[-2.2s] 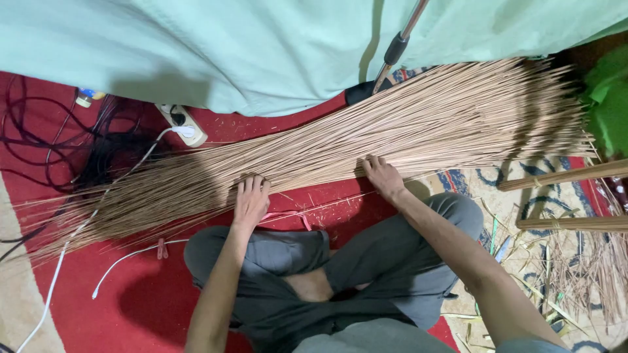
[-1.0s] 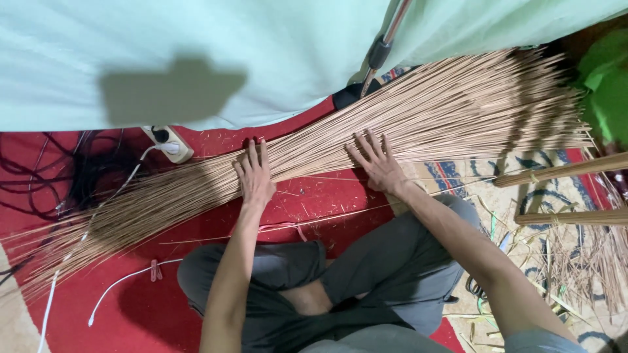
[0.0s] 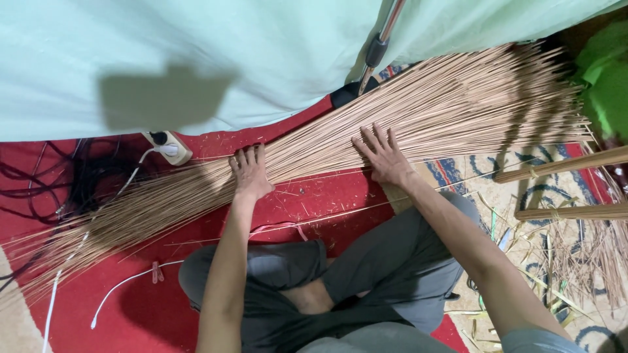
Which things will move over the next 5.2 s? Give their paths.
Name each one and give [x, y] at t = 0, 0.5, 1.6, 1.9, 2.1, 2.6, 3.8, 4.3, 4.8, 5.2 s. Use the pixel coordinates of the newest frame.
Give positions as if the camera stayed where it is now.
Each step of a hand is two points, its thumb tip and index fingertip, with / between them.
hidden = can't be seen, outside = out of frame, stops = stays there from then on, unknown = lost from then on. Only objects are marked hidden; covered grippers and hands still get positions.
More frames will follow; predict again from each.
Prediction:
large bundle of thin tan sticks: [322, 147] [321, 147] [318, 145] [311, 144] [305, 147] stops
single thin tan stick: [334, 216] [334, 216] [334, 216] [334, 216] [327, 219] [308, 202] [299, 222] [302, 222] [302, 215] [302, 214]
left hand: [272, 189]/[261, 146] [270, 194]/[259, 146] [262, 192]/[250, 150] [266, 208]/[265, 181] [279, 229]/[277, 217] [259, 220]/[260, 210] [279, 233]/[277, 225] [281, 226]/[283, 224] [260, 229]/[259, 225] [267, 227]/[265, 225]
right hand: [377, 177]/[352, 138] [375, 173]/[348, 138] [358, 158]/[338, 118] [366, 151]/[343, 120] [367, 154]/[364, 147] [347, 196]/[342, 195] [307, 220]/[298, 219] [305, 223]/[297, 223] [333, 206]/[325, 206] [347, 199]/[341, 201]

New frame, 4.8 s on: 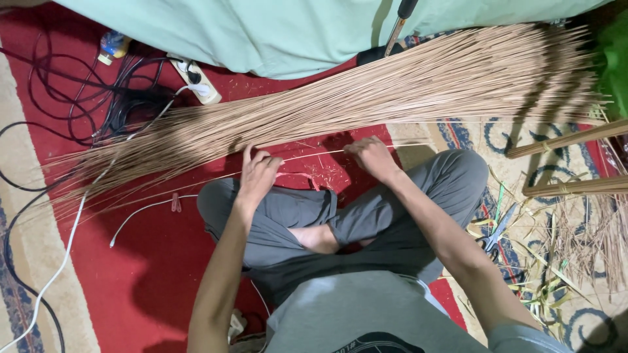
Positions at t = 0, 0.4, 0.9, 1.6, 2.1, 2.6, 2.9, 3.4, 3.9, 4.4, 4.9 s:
single thin tan stick: [324, 153] [324, 153] [322, 153] [321, 160] [323, 157] [318, 150] [321, 151] [332, 158] [323, 157] [313, 152] [311, 157]
left hand: [281, 165]/[281, 162] [288, 165]/[286, 163] [290, 165]/[290, 163] [312, 166]/[311, 164] [296, 167]/[299, 164] [243, 165]/[242, 162] [215, 166]/[214, 171] [215, 174]/[209, 178] [168, 188]/[171, 192] [155, 198]/[155, 201] [260, 177]/[260, 167]
right hand: [353, 151]/[346, 152] [367, 147]/[361, 149] [414, 131]/[415, 135] [332, 169]/[326, 159] [355, 156]/[354, 149] [350, 152]/[344, 151] [360, 148]/[355, 149] [385, 146]/[381, 140] [391, 145]/[392, 142] [394, 144]/[394, 144] [374, 154]/[369, 152]

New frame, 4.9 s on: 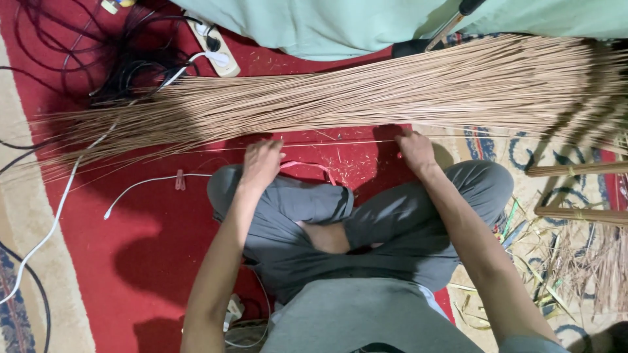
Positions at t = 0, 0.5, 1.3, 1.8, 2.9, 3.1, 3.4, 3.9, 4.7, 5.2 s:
single thin tan stick: [343, 143] [337, 157] [359, 154] stops
single thin tan stick: hidden hidden hidden hidden [364, 132] [360, 135] [343, 151] [365, 149] [365, 148] [368, 143]
left hand: [282, 157]/[283, 145] [272, 168]/[274, 167] [288, 142]/[291, 135] [294, 138]/[294, 129] [259, 148]/[261, 143] [254, 153]/[254, 144] [365, 152]/[369, 145] [389, 153]/[387, 151] [370, 150]/[371, 150] [361, 145]/[361, 146]
right hand: [402, 147]/[397, 143] [383, 154]/[379, 150] [390, 123]/[390, 114] [391, 119]/[386, 118] [440, 129]/[436, 125] [429, 129]/[422, 126] [386, 149]/[378, 149] [395, 157]/[390, 152] [396, 156]/[391, 153] [394, 149]/[388, 151]

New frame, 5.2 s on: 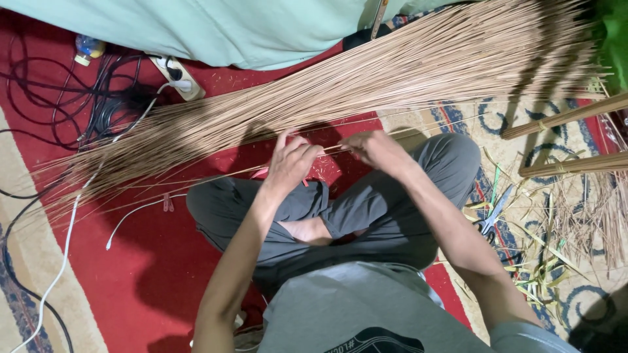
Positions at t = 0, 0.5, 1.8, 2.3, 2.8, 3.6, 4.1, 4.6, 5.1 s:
left hand: [317, 153]/[318, 153] [297, 152]/[296, 152] [253, 161]/[251, 160] [237, 169]/[232, 169] [208, 174]/[208, 174] [201, 178]/[202, 180] [192, 180]/[192, 183] [182, 181]/[184, 183] [185, 169]/[187, 167]
right hand: [349, 151]/[344, 153] [367, 142]/[361, 142] [347, 141]/[338, 141] [354, 142]/[346, 141] [348, 145]/[342, 145] [348, 141]/[341, 142] [349, 144]/[341, 147] [347, 143]/[341, 145] [337, 148]/[333, 149]

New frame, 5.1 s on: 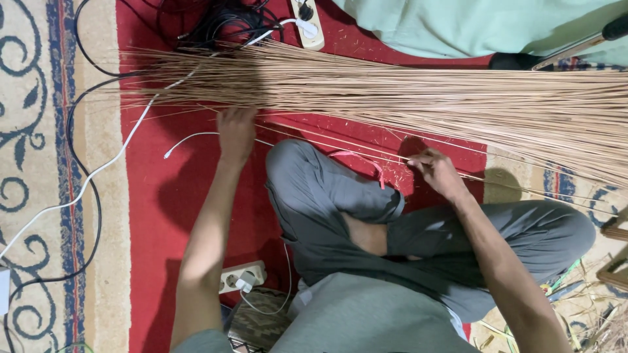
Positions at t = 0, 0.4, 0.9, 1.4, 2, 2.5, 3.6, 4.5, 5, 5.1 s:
left hand: [254, 115]/[256, 114] [320, 148]/[324, 143] [328, 148]/[328, 146] [324, 147]/[325, 145] [325, 143]/[329, 141] [326, 140]/[329, 140] [325, 148]/[326, 149] stops
right hand: [412, 164]/[406, 163] [391, 167]/[389, 160] [395, 168]/[395, 168] [411, 170]/[410, 168] [420, 166]/[417, 162] [419, 165]/[417, 164] [414, 170]/[416, 165] [417, 165]/[417, 164] stops

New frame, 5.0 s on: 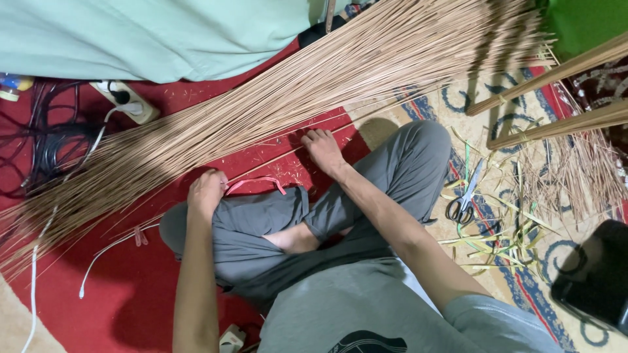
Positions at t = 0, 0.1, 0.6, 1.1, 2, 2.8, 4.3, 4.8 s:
right hand: [305, 145]/[305, 145] [306, 145]/[305, 145] [308, 146]/[307, 148] [302, 152]/[300, 151] [320, 140]/[320, 137] [322, 144]/[317, 138] stops

